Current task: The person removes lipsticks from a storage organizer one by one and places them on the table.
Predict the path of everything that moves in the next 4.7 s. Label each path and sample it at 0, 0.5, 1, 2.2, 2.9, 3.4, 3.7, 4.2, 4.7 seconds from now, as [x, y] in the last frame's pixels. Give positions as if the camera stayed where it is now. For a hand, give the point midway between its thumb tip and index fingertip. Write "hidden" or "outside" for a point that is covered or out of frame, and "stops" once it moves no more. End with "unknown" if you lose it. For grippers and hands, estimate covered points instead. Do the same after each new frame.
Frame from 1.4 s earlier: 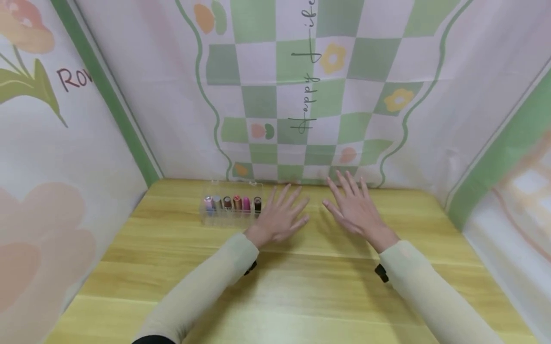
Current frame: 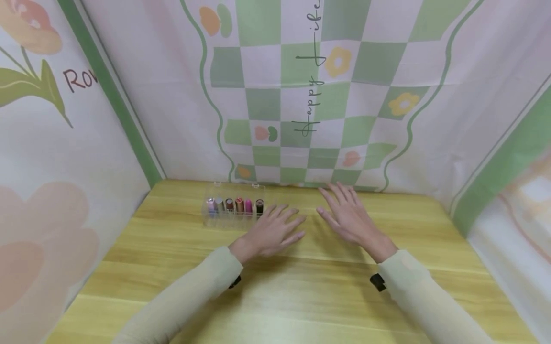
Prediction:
left hand: [316, 226] [309, 230] [301, 231] [266, 217] [247, 207] [236, 201] [228, 197] [219, 195] [216, 196]
right hand: [331, 199] [325, 199] [320, 199] [307, 199] [300, 198] [293, 197] [290, 197] [282, 196] [278, 197]

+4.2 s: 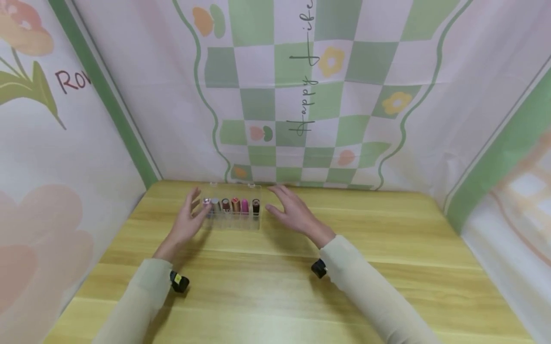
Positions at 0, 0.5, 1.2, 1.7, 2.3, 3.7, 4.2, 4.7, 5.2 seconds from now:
black lipstick: [256, 207] [256, 207] [256, 207] [256, 207] [256, 208] [255, 203] [256, 198] [256, 194] [264, 193]
right hand: [278, 196] [274, 196] [268, 199] [266, 200] [266, 203] [264, 195] [265, 191] [267, 187] [274, 186]

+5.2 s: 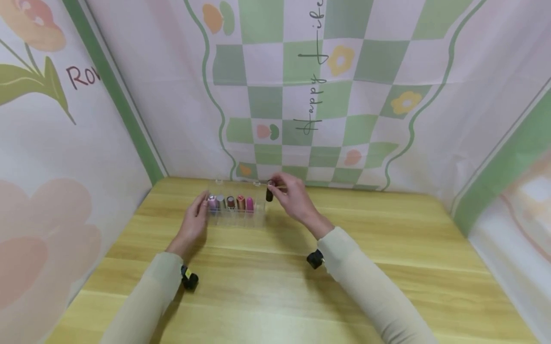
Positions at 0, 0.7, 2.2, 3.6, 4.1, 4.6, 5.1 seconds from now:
black lipstick: [269, 192] [275, 197] [274, 208] stops
right hand: [280, 185] [285, 190] [284, 200] [288, 201] [289, 201] [289, 202] [282, 200]

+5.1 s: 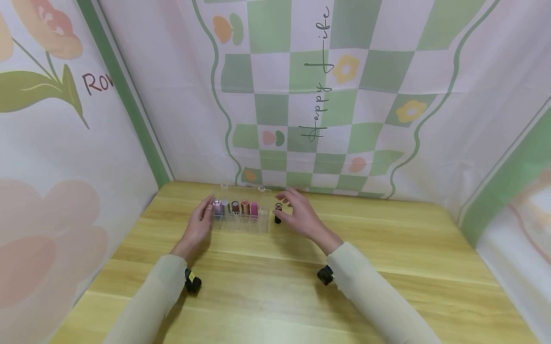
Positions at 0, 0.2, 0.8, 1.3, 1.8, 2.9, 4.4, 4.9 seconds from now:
right hand: [286, 205] [283, 204] [274, 201] [268, 203] [267, 205] [263, 209] [263, 203] [262, 198]

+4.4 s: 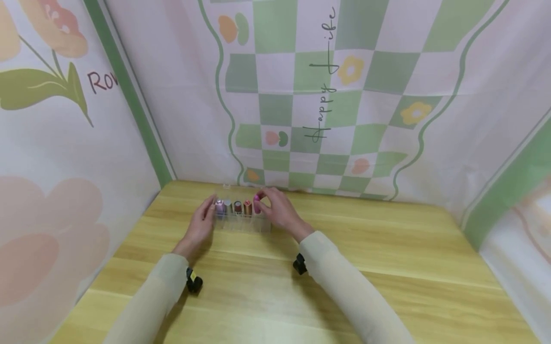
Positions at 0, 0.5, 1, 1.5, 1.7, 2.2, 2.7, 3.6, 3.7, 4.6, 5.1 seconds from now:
bright pink lipstick: [257, 205] [257, 203] [261, 199] [268, 198] [271, 196] [279, 195] [286, 195] [294, 198] [294, 199] [293, 211] [292, 214]
right hand: [266, 203] [265, 199] [270, 195] [276, 193] [279, 192] [288, 191] [295, 191] [303, 194] [304, 194] [303, 207] [303, 210]

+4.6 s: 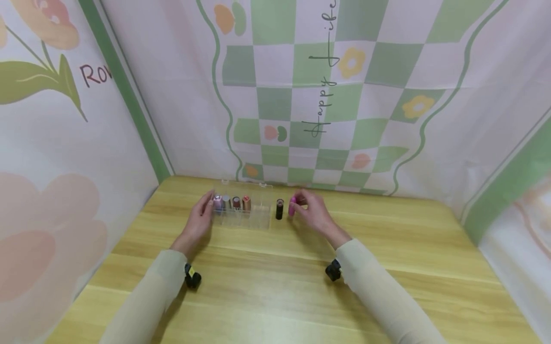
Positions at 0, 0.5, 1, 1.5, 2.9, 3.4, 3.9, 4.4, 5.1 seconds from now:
right hand: [302, 203] [302, 207] [301, 208] [302, 209] [307, 209] [304, 211] [298, 214] [291, 209] [278, 201]

